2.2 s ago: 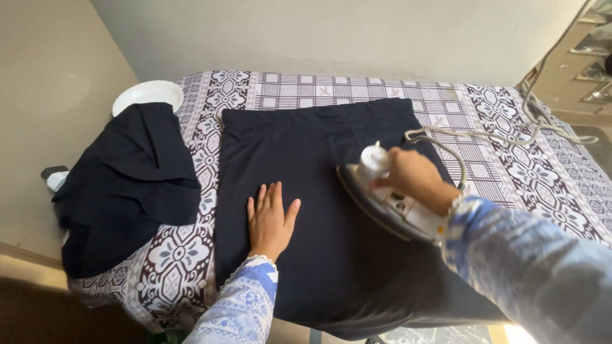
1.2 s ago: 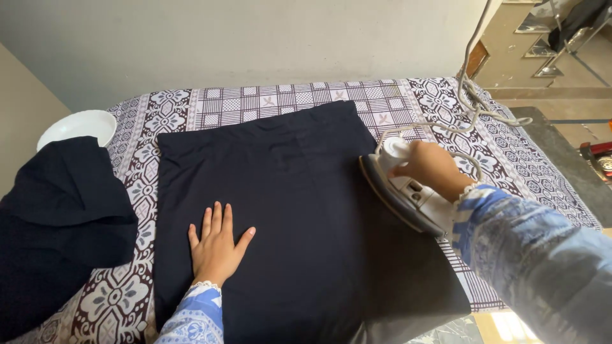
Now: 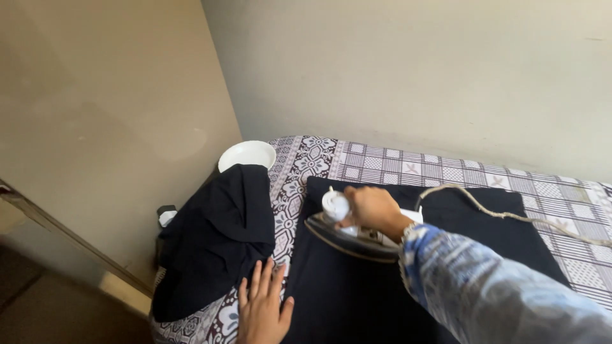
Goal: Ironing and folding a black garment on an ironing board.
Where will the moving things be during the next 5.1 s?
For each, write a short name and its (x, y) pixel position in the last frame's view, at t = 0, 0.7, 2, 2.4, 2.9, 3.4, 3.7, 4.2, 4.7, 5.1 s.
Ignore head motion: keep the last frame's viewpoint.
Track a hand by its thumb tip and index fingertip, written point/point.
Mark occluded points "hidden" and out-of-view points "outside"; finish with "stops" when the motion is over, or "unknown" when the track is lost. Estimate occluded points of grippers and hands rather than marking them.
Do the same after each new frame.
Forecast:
white corded clothes iron: (359, 231) (400, 237) outside outside outside outside (362, 267) outside outside outside
left hand: (291, 298)/(283, 260) (291, 302)/(297, 271) (290, 306)/(294, 280) (292, 310)/(295, 282) (295, 333)/(286, 296) outside/(271, 317) outside/(271, 318) (287, 337)/(269, 299) (450, 335)/(436, 281) outside/(542, 305)
right hand: (337, 230)/(350, 199) (380, 231)/(396, 204) outside (578, 275)/outside outside outside/(408, 300) (335, 259)/(352, 228) (383, 326)/(407, 293) (585, 342)/outside outside

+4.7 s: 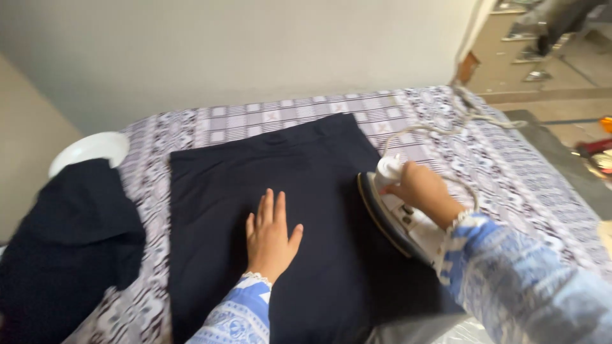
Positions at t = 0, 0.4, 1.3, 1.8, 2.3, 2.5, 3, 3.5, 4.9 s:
white corded clothes iron: (402, 212) (454, 222) (471, 118) (534, 143) (502, 153) stops
black trousers: (292, 234) (292, 234) (292, 234) (292, 234) (292, 234) (303, 234) (349, 221) (363, 225) (483, 253)
left hand: (298, 227)/(278, 192) (373, 206)/(362, 180) (406, 211)/(390, 188) (394, 213)/(379, 190) (200, 262)/(167, 248) (201, 262)/(190, 253) (356, 328)/(354, 318) (303, 319)/(298, 319) (422, 264)/(426, 236)
right hand: (381, 191)/(409, 180) (421, 214)/(448, 202) (448, 116)/(468, 120) (509, 168)/(530, 162) (427, 231)/(453, 216) (316, 237)/(323, 218) (307, 251)/(305, 205) (290, 269)/(282, 234) outside

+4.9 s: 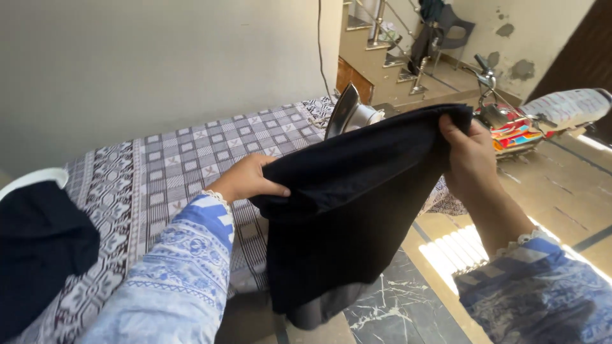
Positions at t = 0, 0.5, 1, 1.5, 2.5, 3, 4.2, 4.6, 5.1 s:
black trousers: (349, 196) (358, 244) (302, 277) (232, 223) (199, 223) (199, 201) (214, 224) (214, 234) (220, 236)
left hand: (284, 194)/(288, 179) (218, 312)/(215, 287) (117, 329)/(122, 308) (6, 189)/(17, 175) (81, 183)/(74, 186) (166, 174)/(160, 162) (197, 257)/(187, 237) (120, 300)/(89, 300) (127, 313)/(113, 332)
right hand: (443, 117)/(436, 117) (444, 117)/(438, 120) (404, 128)/(400, 127) (374, 85)/(367, 87) (256, 131)/(262, 133) (207, 167)/(205, 151) (323, 220)/(328, 202) (309, 217)/(320, 217) (321, 220)/(327, 224)

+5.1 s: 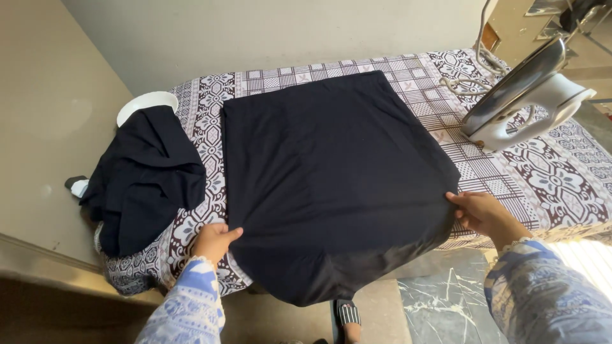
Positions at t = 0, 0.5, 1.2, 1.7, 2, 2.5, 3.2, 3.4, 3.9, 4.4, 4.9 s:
white corded clothes iron: (524, 100) (524, 100) (524, 100) (536, 93) (462, 115) (318, 148) (304, 149) (332, 171) (376, 103) (387, 157) (449, 140)
black trousers: (330, 182) (328, 168) stops
left hand: (241, 229)/(229, 240) (318, 204)/(316, 194) (411, 191)/(399, 163) (387, 171)/(377, 147) (293, 168)/(277, 152) (238, 158)/(228, 146) (231, 154)/(223, 141) (279, 140)/(271, 126) (299, 139)/(286, 126) (328, 141)/(317, 125) (360, 151)/(358, 137)
right hand: (450, 195)/(457, 201) (350, 211)/(352, 187) (506, 172)/(544, 164) (535, 116)/(539, 110) (457, 119)/(463, 113) (306, 161)/(310, 142) (294, 161)/(304, 142) (325, 188)/(332, 167) (365, 95)/(383, 88) (374, 162)/(393, 148) (436, 135)/(462, 131)

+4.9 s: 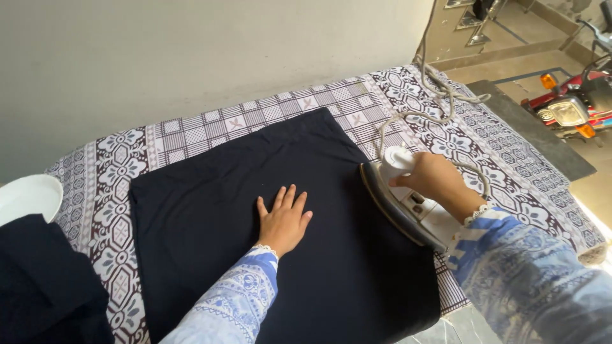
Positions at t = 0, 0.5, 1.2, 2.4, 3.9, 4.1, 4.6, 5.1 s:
white corded clothes iron: (406, 199) (401, 274) (401, 203) (333, 119) (179, 159) (155, 166) (148, 194) (158, 210)
left hand: (309, 214)/(303, 194) (338, 171)/(339, 158) (323, 130)/(322, 118) (184, 170)/(164, 165) (96, 187)/(93, 181) (125, 231)/(119, 233) (144, 270)/(129, 288) (162, 284)/(147, 307)
right hand: (390, 186)/(415, 175) (391, 278)/(404, 251) (384, 190)/(408, 181) (318, 110)/(332, 94) (152, 173)/(161, 139) (124, 181)/(128, 144) (120, 203)/(131, 172) (126, 225)/(137, 185)

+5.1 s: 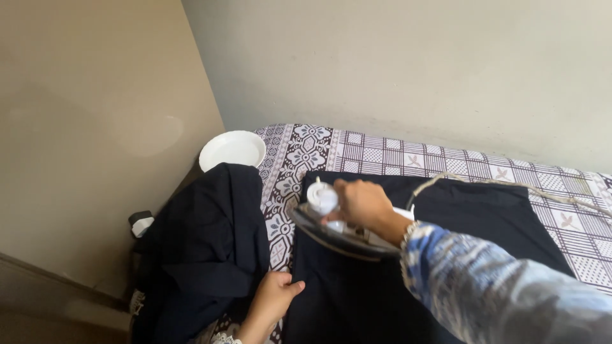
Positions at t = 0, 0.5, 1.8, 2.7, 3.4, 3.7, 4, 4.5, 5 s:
white corded clothes iron: (346, 225) (338, 220) (406, 303) (404, 208) (529, 221) (521, 226) (458, 216) (462, 217) (537, 241)
left hand: (304, 283)/(287, 295) (299, 327)/(290, 339) (318, 232)/(320, 216) (318, 201)/(313, 182) stops
right hand: (323, 224)/(342, 195) (320, 219)/(334, 193) (384, 292)/(403, 262) (384, 203)/(402, 178) (510, 198)/(549, 195) (504, 202)/(531, 205) (441, 194)/(466, 191) (442, 198)/(465, 188) (520, 212)/(553, 216)

